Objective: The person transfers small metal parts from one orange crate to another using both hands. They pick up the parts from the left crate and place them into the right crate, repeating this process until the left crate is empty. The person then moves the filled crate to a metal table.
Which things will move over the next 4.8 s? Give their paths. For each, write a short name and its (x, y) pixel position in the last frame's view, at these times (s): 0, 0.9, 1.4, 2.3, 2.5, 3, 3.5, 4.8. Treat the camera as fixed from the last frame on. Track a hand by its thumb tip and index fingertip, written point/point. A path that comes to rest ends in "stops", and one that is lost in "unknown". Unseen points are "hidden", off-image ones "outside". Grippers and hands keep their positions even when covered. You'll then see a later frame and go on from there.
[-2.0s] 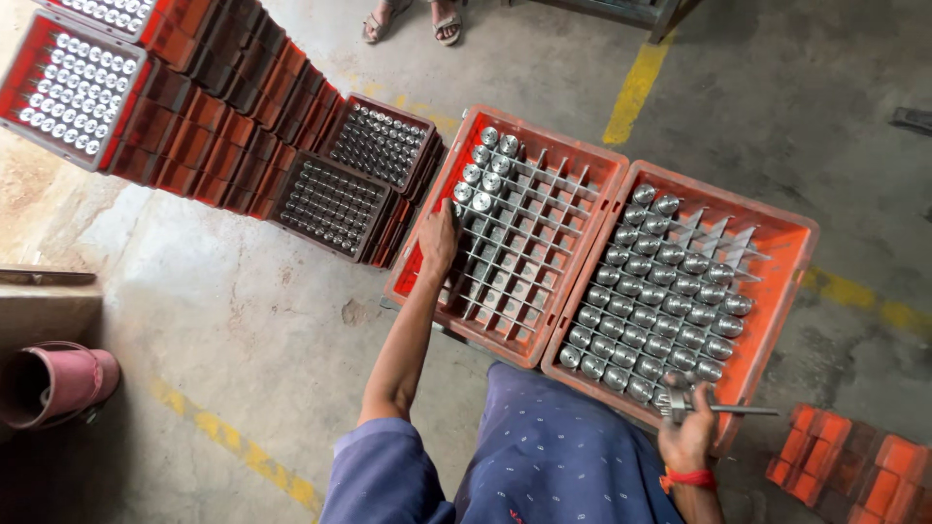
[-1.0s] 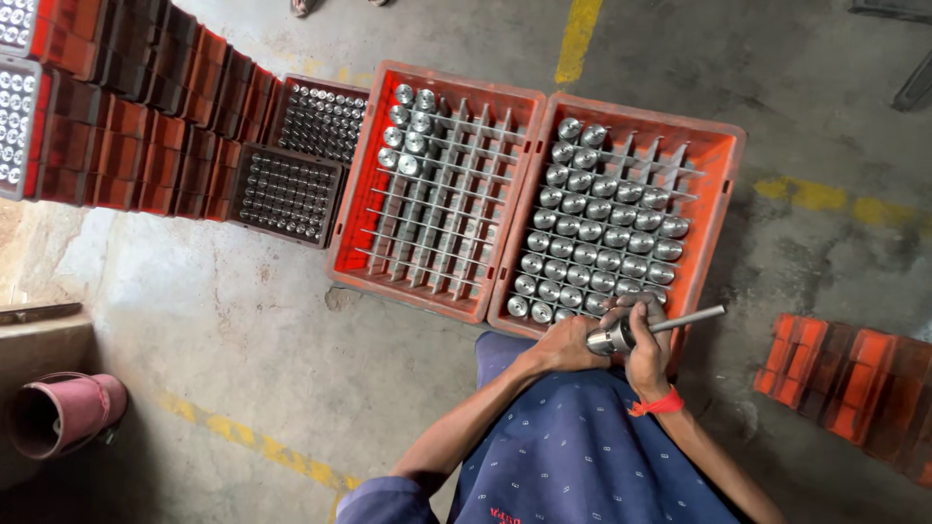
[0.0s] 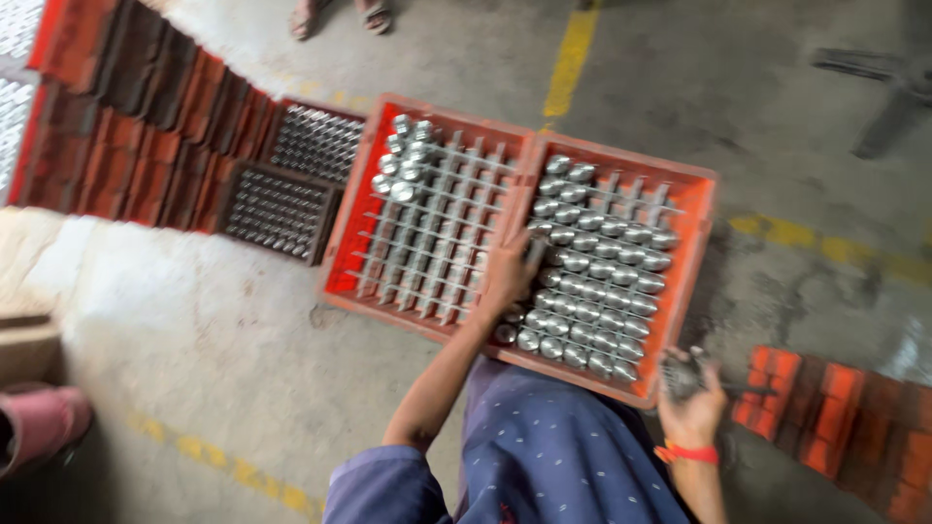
metal gauge tool with long rod handle: (692, 380) (614, 356) (612, 350) (678, 375) (693, 384) (631, 372) (612, 330) (692, 367)
small shiny metal cylinder: (402, 191) (449, 239) (577, 359) (595, 199) stops
small shiny metal cylinder: (382, 185) (382, 185) (382, 185) (382, 185) (382, 185) (375, 186) (547, 332) (604, 178)
left hand: (544, 240)/(542, 227) (486, 245)/(480, 241) (588, 379)/(583, 350) (558, 226)/(572, 197) (447, 205)/(437, 182) (389, 194)/(370, 178) (556, 348)/(557, 322) (584, 194)/(586, 171)
right hand: (717, 359)/(697, 353) (609, 337)/(603, 333) (599, 325)/(598, 319) (685, 349)/(677, 343) (721, 363)/(696, 359) (634, 345)/(616, 348) (601, 309)/(600, 305) (691, 338)/(693, 333)

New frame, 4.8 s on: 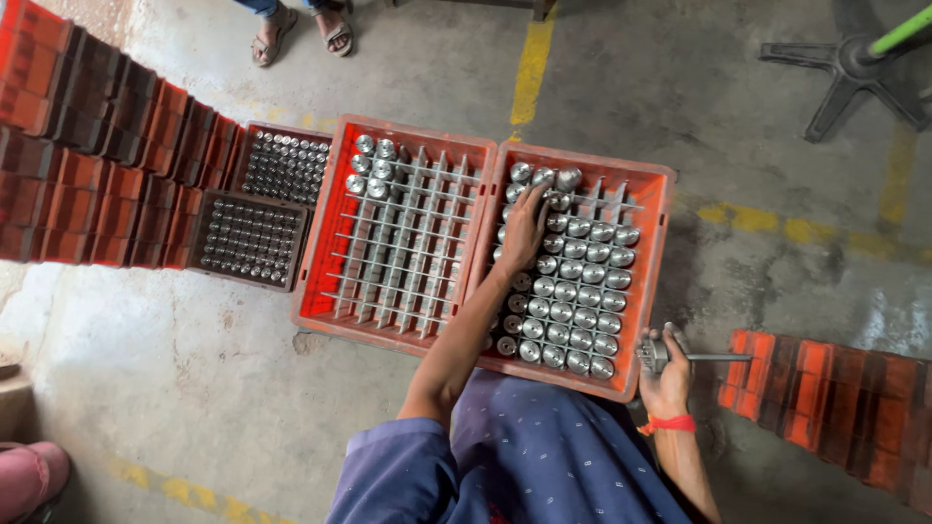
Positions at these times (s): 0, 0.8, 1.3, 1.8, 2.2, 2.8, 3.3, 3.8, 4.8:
metal gauge tool with long rod handle: (670, 357) (627, 374) (591, 329) (629, 330) (669, 349) (642, 374) (618, 377) (588, 332) (662, 361)
small shiny metal cylinder: (377, 188) (379, 194) (537, 341) (570, 337) (580, 203) stops
small shiny metal cylinder: (355, 183) (355, 183) (355, 183) (355, 183) (355, 183) (362, 183) (342, 207) (548, 356) (588, 185)
left hand: (550, 198)/(550, 176) (392, 199)/(366, 185) (548, 355)/(543, 335) (581, 357)/(569, 323) (571, 220)/(593, 186) (381, 194)/(353, 175) (372, 220)/(352, 199) (559, 372)/(555, 346) (561, 211)/(556, 193)
right hand: (666, 329)/(668, 323) (630, 349)/(612, 348) (578, 309)/(577, 304) (621, 307)/(622, 302) (664, 321)/(664, 314) (657, 346)/(638, 349) (614, 350)/(602, 350) (585, 307)/(573, 306) (670, 333)/(651, 327)

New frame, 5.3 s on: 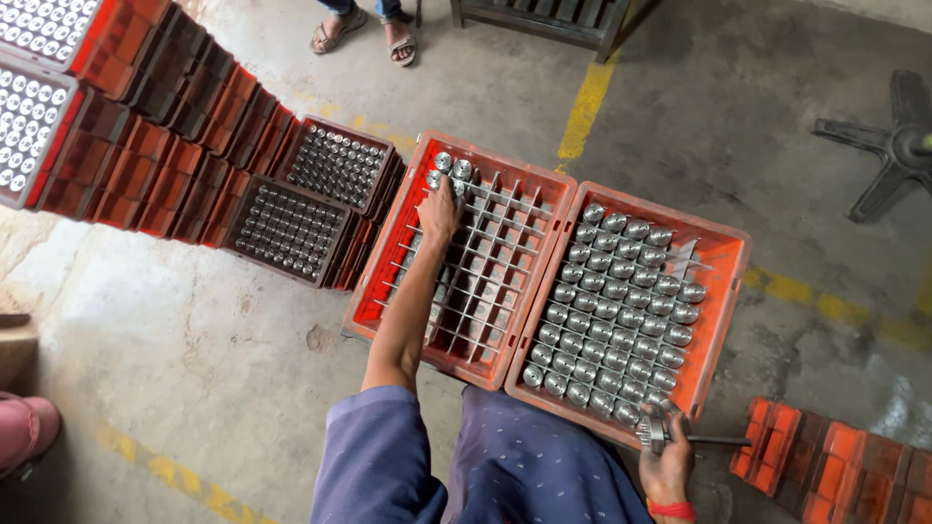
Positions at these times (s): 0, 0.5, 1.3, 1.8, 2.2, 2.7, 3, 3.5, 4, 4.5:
metal gauge tool with long rod handle: (670, 434) (644, 417) (667, 388) (708, 423) (700, 439) (663, 444) (640, 406) (637, 402) (696, 402) (698, 428)
small shiny metal cylinder: (456, 189) (472, 261) (616, 400) (672, 263) stops
small shiny metal cylinder: (435, 179) (435, 179) (435, 179) (435, 179) (435, 179) (426, 179) (469, 260) (602, 411) (638, 391) (683, 240)
left hand: (470, 187)/(448, 171) (507, 260)/(504, 261) (623, 423)/(614, 389) (651, 273)/(675, 245) (475, 210)/(464, 184) (439, 182)/(423, 164) (498, 261)/(498, 260) (612, 434)/(598, 409) (640, 417)/(639, 384) (658, 263)/(669, 238)
right hand: (683, 409)/(666, 398) (650, 390)/(639, 385) (679, 364)/(660, 360) (729, 399)/(707, 387) (719, 412)/(696, 401) (678, 420)/(659, 411) (644, 381)/(632, 376) (644, 374)/(622, 371) (717, 382)/(692, 372) (719, 406)/(695, 394)

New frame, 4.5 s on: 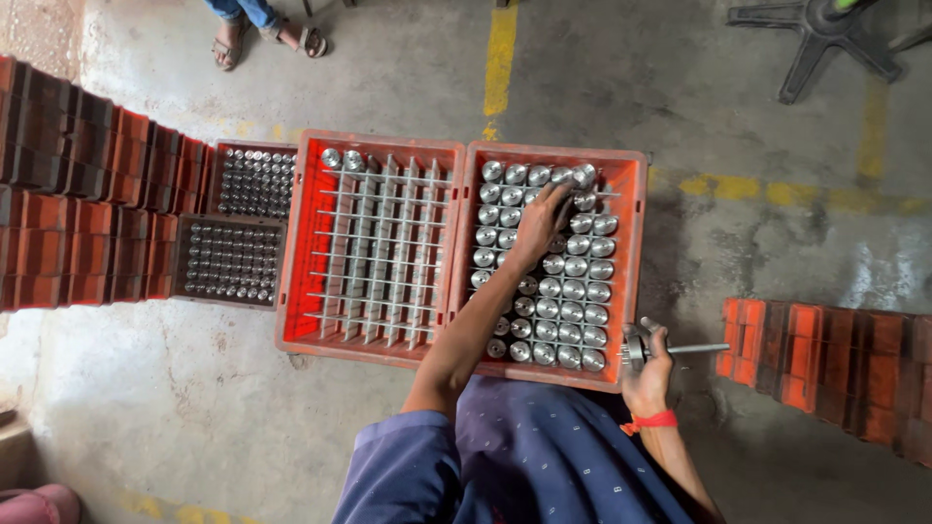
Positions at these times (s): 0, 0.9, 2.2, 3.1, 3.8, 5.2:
metal gauge tool with long rod handle: (652, 349) (631, 387) (608, 340) (660, 353) (641, 385) (614, 341)
small shiny metal cylinder: (352, 160) (345, 166) (577, 353) (614, 198) (607, 202) (607, 202)
small shiny metal cylinder: (331, 157) (331, 157) (331, 157) (331, 157) (339, 158) (563, 359)
left hand: (573, 203)/(577, 176) (366, 168)/(338, 155) (582, 376)/(578, 354) (589, 201)/(605, 180) (360, 161)/(331, 132) (574, 378)/(561, 348)
right hand: (667, 323)/(644, 317) (645, 361)/(632, 355) (609, 314)/(589, 317) (676, 331)/(654, 323) (656, 360)/(635, 354) (628, 316)/(606, 314)

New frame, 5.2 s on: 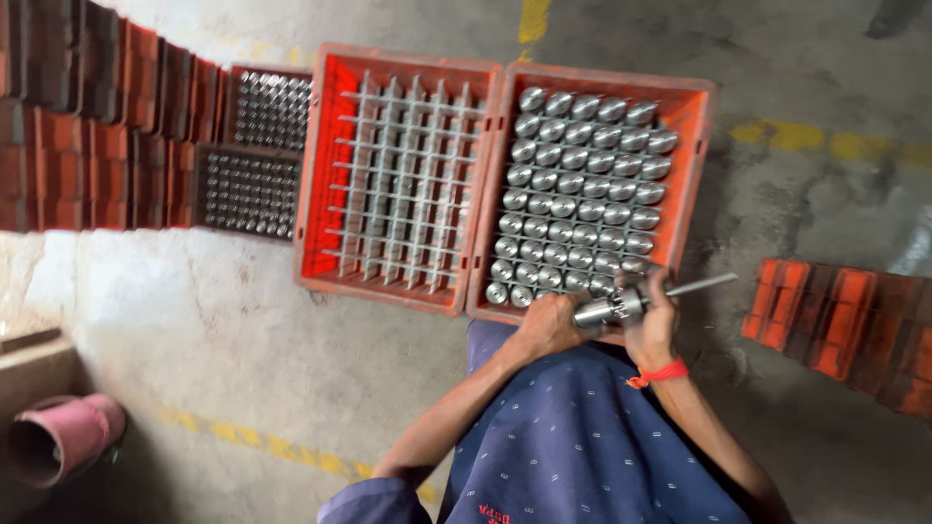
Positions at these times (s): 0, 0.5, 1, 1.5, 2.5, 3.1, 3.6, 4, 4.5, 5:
metal gauge tool with long rod handle: (648, 297) (718, 340) (604, 297) (550, 352) (736, 342) (721, 319) (916, 364) outside outside outside
orange crate with grid dividers: (591, 199) (591, 199) (591, 199) (588, 210) (642, 319) (623, 326) (629, 347) (818, 384) outside outside
small shiny metal cylinder: (593, 313) (654, 116) (667, 117) (667, 117) hidden hidden hidden hidden hidden hidden
left hand: (601, 333)/(589, 302) (635, 152)/(660, 103) (596, 274)/(604, 210) (500, 340)/(514, 299) (555, 313)/(541, 301) (492, 285)/(490, 291) (496, 302)/(490, 293) (616, 342)/(610, 347) outside outside
right hand: (666, 272)/(642, 268) (747, 319)/(723, 307) (606, 310)/(599, 304) (566, 321)/(549, 319) (703, 339)/(703, 330) (691, 342)/(691, 310) (687, 370)/(700, 370) (861, 402)/(858, 404) outside outside

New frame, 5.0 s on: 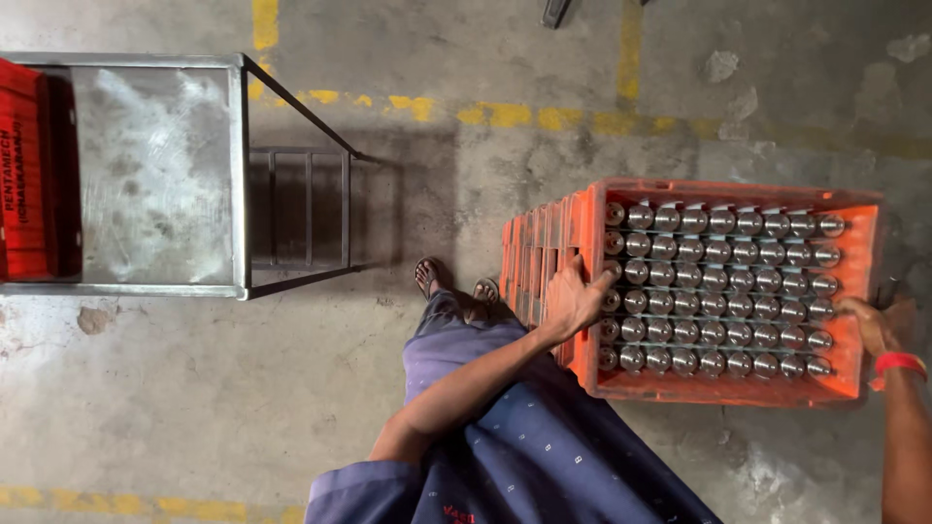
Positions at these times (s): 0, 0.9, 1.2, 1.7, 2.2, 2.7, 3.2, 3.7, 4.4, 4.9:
metal gauge tool with long rod handle: (880, 303) (396, 348) (301, 367) (260, 295) (122, 200) (173, 205) (325, 217) (319, 209) (329, 189) (50, 293)
orange crate with grid dividers: (728, 294) (606, 279) hidden hidden hidden hidden hidden hidden hidden hidden
orange crate with grid dividers: (26, 172) (26, 172) (26, 172) (26, 172) (1, 148) (67, 162) (218, 161) (207, 159) (169, 160) (169, 160)
left hand: (613, 273)/(587, 275) (300, 451)/(327, 422) (196, 427)/(212, 369) (89, 359)/(101, 317) (48, 419)/(47, 421) (26, 288)/outside (154, 277)/(137, 247) (148, 272)/(129, 244) (85, 288)/(78, 267) (29, 419)/(50, 424)
right hand: (828, 292)/(847, 299) (368, 351)/(382, 359) (285, 375)/(295, 376) (234, 302)/(250, 308) (71, 179)/(106, 188) (145, 209)/(169, 205) (304, 219)/(323, 226) (297, 212)/(318, 215) (309, 155)/(331, 167) (22, 277)/(38, 298)

